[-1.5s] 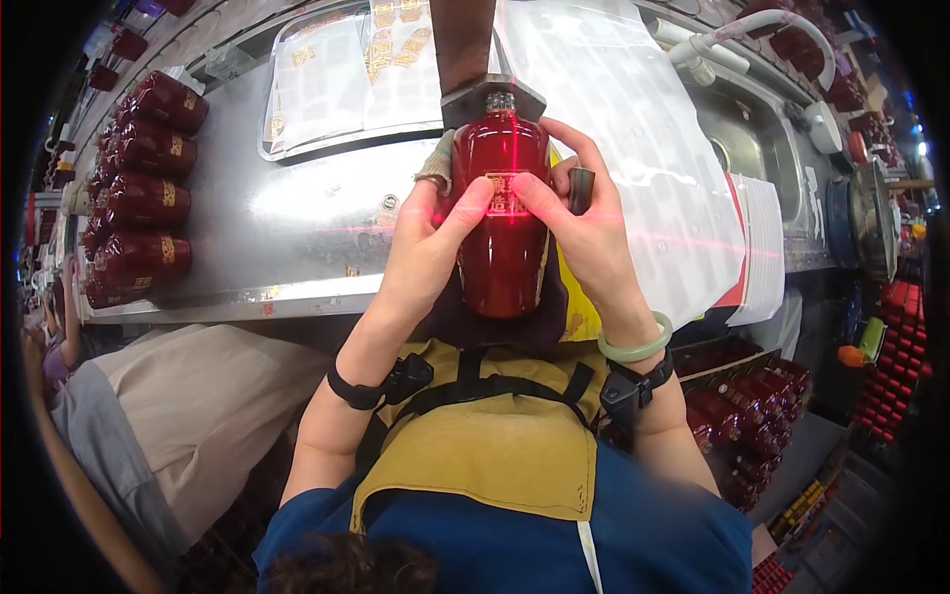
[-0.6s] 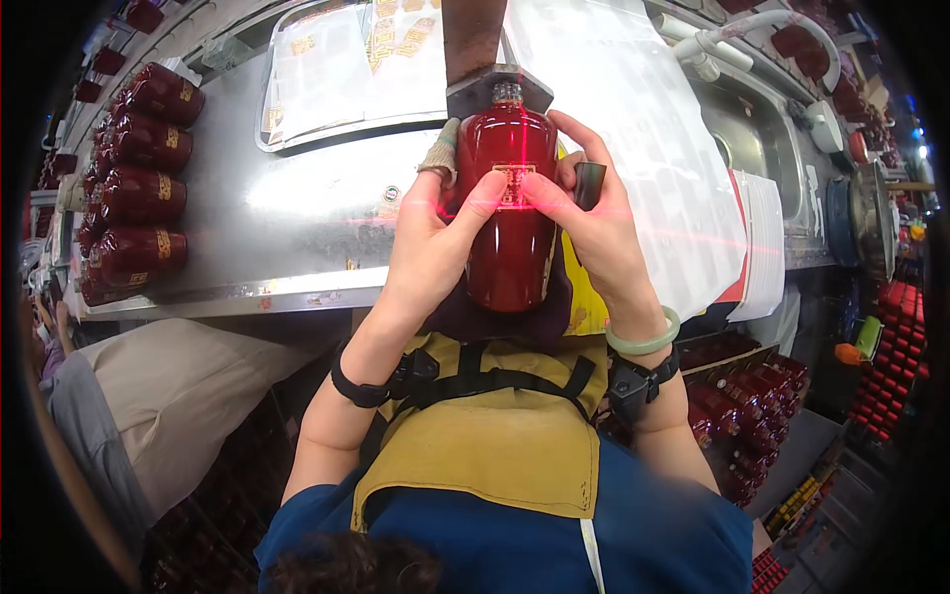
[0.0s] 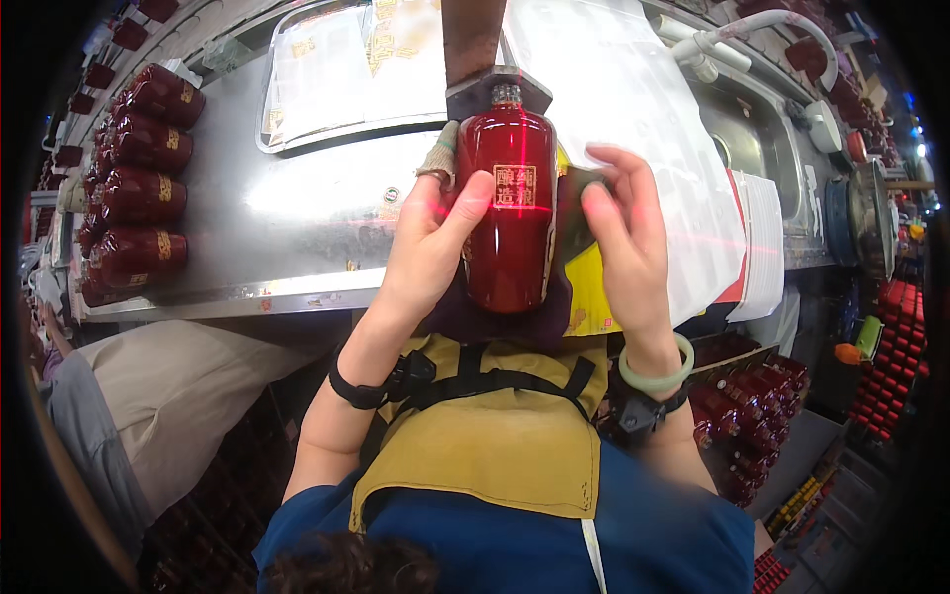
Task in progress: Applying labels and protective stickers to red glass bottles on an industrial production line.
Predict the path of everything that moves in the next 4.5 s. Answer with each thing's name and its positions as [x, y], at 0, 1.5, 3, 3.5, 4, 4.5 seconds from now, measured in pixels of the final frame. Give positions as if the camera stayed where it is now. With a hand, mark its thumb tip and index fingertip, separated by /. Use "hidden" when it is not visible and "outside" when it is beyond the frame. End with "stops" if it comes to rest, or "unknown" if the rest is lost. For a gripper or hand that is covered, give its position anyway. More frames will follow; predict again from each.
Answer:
small dark rubber squeegee: [582, 196] [583, 198] [517, 169] [481, 275] [477, 94] [515, 92]
left hand: [491, 176]/[466, 128] [491, 161]/[461, 110] [450, 187]/[412, 132] [312, 196]/[364, 146] [341, 199]/[379, 150] [373, 175]/[427, 159]
right hand: [581, 192]/[579, 155] [534, 195]/[548, 185] [556, 195]/[528, 170] [517, 262]/[482, 256] [507, 109]/[494, 79] [575, 116]/[551, 96]

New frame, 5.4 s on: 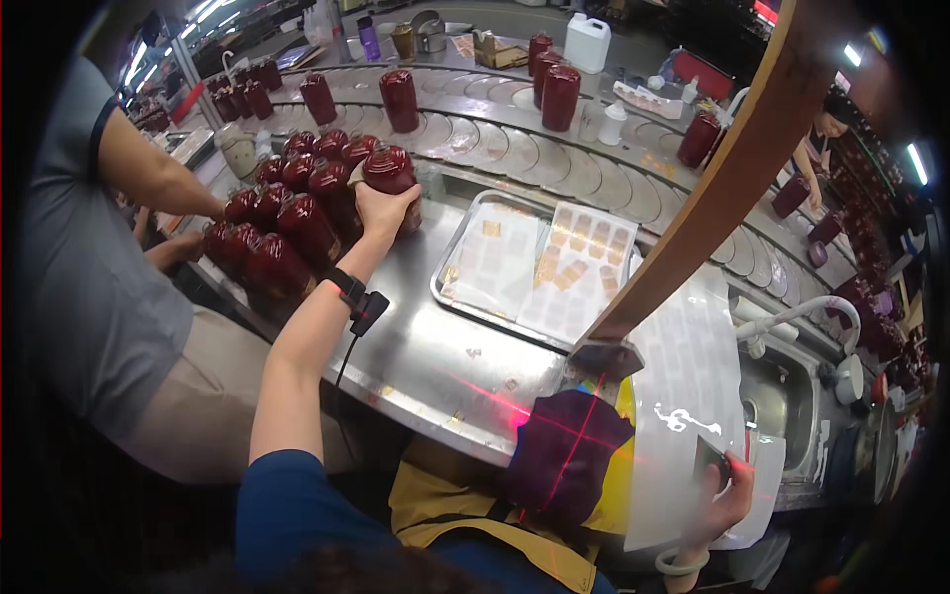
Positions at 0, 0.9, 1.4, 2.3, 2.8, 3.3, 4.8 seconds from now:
red glass bottle: [560, 98] [560, 98] [481, 108] [506, 276] [532, 414] [594, 429] [591, 419]
small dark rubber squeegee: [712, 466] hidden hidden [675, 471] [619, 477] hidden hidden
left hand: [420, 191]/[392, 173] [460, 182]/[437, 181] [503, 112]/[460, 102] [518, 269]/[511, 235] [534, 398]/[539, 356] [581, 379]/[587, 379] [514, 262]/[493, 204]
right hand: [716, 466]/[728, 459] [712, 473]/[714, 459] [717, 473]/[728, 457] [651, 453]/[662, 453] [568, 480]/[606, 433] [549, 493]/[632, 423] [556, 467]/[631, 411]

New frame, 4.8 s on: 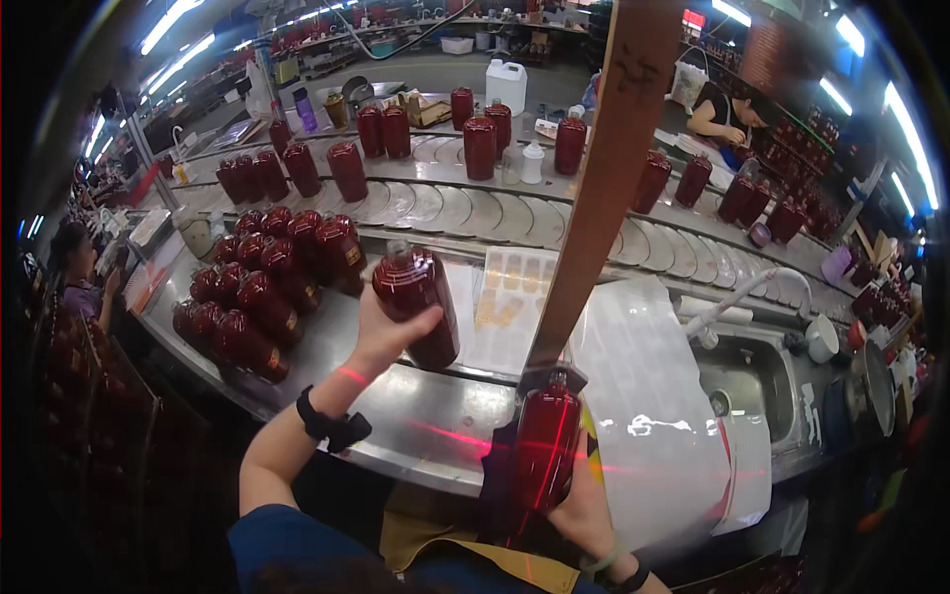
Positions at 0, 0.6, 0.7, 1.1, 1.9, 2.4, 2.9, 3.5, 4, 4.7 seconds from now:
red glass bottle: [416, 303] [405, 375] stops
small dark rubber squeegee: hidden hidden hidden hidden [641, 543] [638, 537] [664, 487] [696, 395] [652, 460] [556, 501]
translucent white cover sheet: [653, 401] [653, 401] [653, 401] [653, 401] [639, 425] [646, 421] [624, 338] [629, 345] stops
left hand: [440, 313]/[415, 265] [307, 524]/[370, 351] outside/[422, 515] outside [418, 453]/[454, 417] [445, 466]/[463, 429] [566, 567]/[589, 494] unknown
right hand: [524, 493]/[584, 427] [531, 494]/[582, 428] [539, 498]/[564, 444] [541, 503]/[575, 449] [621, 552]/[635, 538] [624, 542]/[633, 539] [676, 276]/[686, 239] [672, 388]/[682, 360] [618, 458]/[632, 429] [528, 515]/[577, 444]

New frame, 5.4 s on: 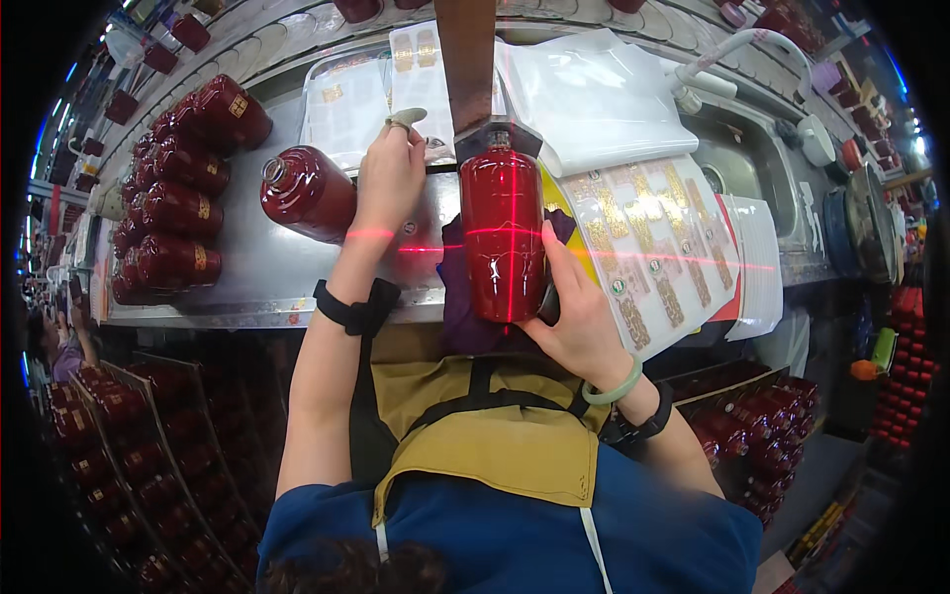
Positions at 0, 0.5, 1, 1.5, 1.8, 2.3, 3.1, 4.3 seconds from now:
small dark rubber squeegee: [549, 303] [574, 289] [548, 169] [563, 175] [566, 178] [563, 178] [572, 220] [573, 216]
gold lettered decal label: [401, 148] [492, 175] [498, 202] [505, 214] stops
left hand: [416, 144]/[417, 117] [486, 206]/[492, 180] [511, 226]/[465, 177] [514, 240]/[485, 193] [515, 239]/[485, 196] [517, 246]/[482, 194] [490, 210]/[469, 173] [494, 207]/[467, 169]
right hand: [521, 314]/[548, 226] [530, 321]/[555, 219] [495, 176]/[513, 155] [505, 175]/[517, 162] [509, 175]/[521, 162] [499, 181]/[518, 164] [512, 221]/[540, 165] [515, 215]/[538, 165]

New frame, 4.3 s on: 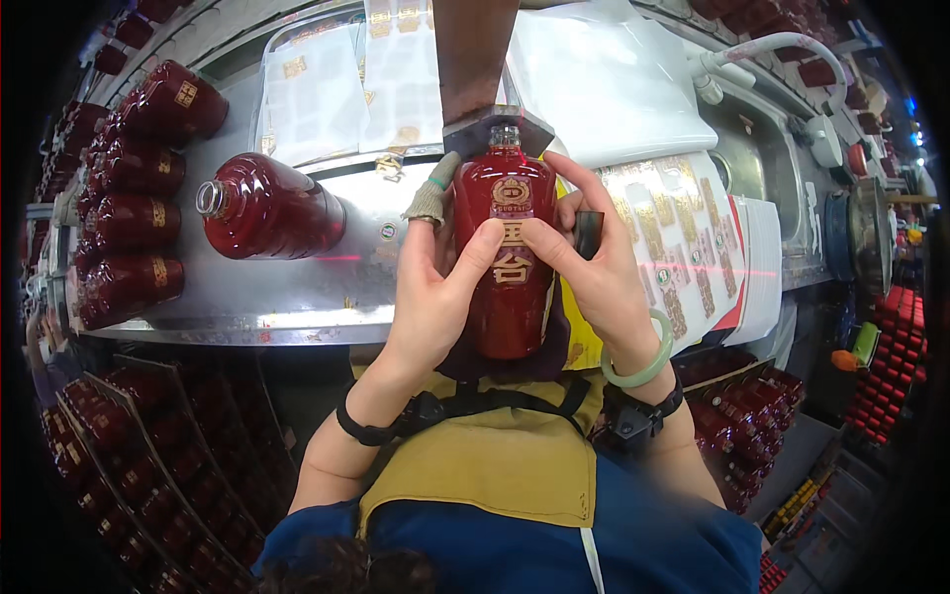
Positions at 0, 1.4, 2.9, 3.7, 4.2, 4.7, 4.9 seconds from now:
small dark rubber squeegee: [588, 232] [586, 209] [492, 178] [586, 246] [498, 179] [495, 283] [565, 139]
left hand: [495, 222]/[459, 164] [522, 238]/[465, 164] [526, 240]/[463, 168] [506, 257]/[460, 177] [483, 255]/[445, 182] [345, 240]/[401, 184] [348, 242]/[405, 189]
right hand: [519, 230]/[546, 162] [517, 194]/[538, 162] [534, 167]/[500, 143] [519, 253]/[546, 184] [536, 207]/[513, 188] [551, 264]/[525, 271] [572, 159]/[558, 144]

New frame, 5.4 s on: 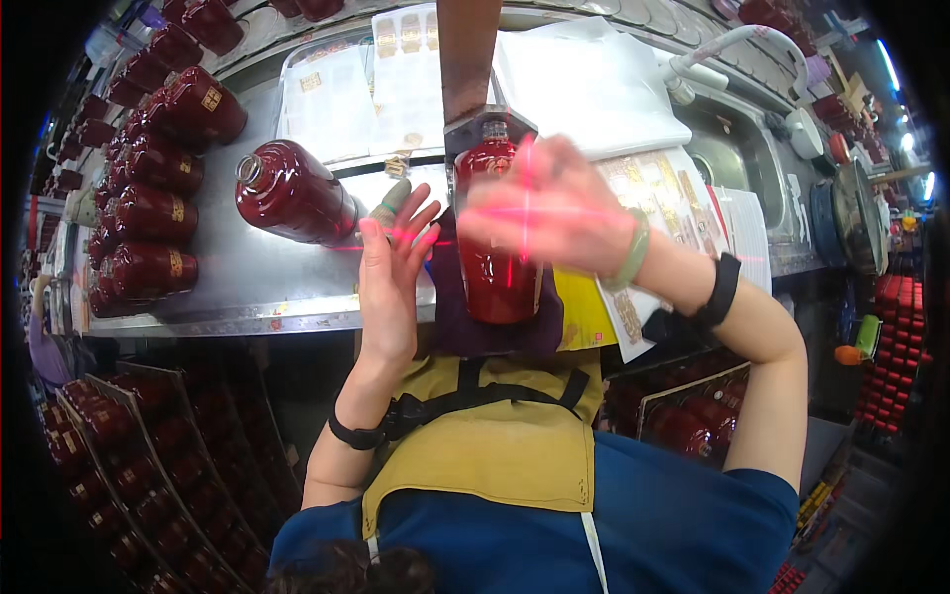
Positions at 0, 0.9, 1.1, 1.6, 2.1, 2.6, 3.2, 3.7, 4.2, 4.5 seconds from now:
small dark rubber squeegee: [540, 163] [533, 220] [539, 218] [531, 207] [562, 176] [561, 172] [486, 181] [476, 317] [724, 157] hidden
left hand: [356, 218]/[408, 183] [489, 227]/[459, 177] [486, 219]/[482, 200] [474, 175]/[461, 153] [481, 153]/[484, 162] [463, 160]/[474, 147] [467, 233]/[453, 161] [367, 257]/[417, 177] [361, 261]/[403, 189] [369, 261]/[400, 188]
right hand: [495, 229]/[470, 222] [539, 202]/[555, 180] [545, 203]/[563, 184] [529, 189]/[544, 168] [512, 166]/[529, 158] [515, 160]/[530, 152] [524, 199]/[490, 185] [509, 333]/[491, 335] [720, 117]/[719, 138] [684, 132]/[677, 141]

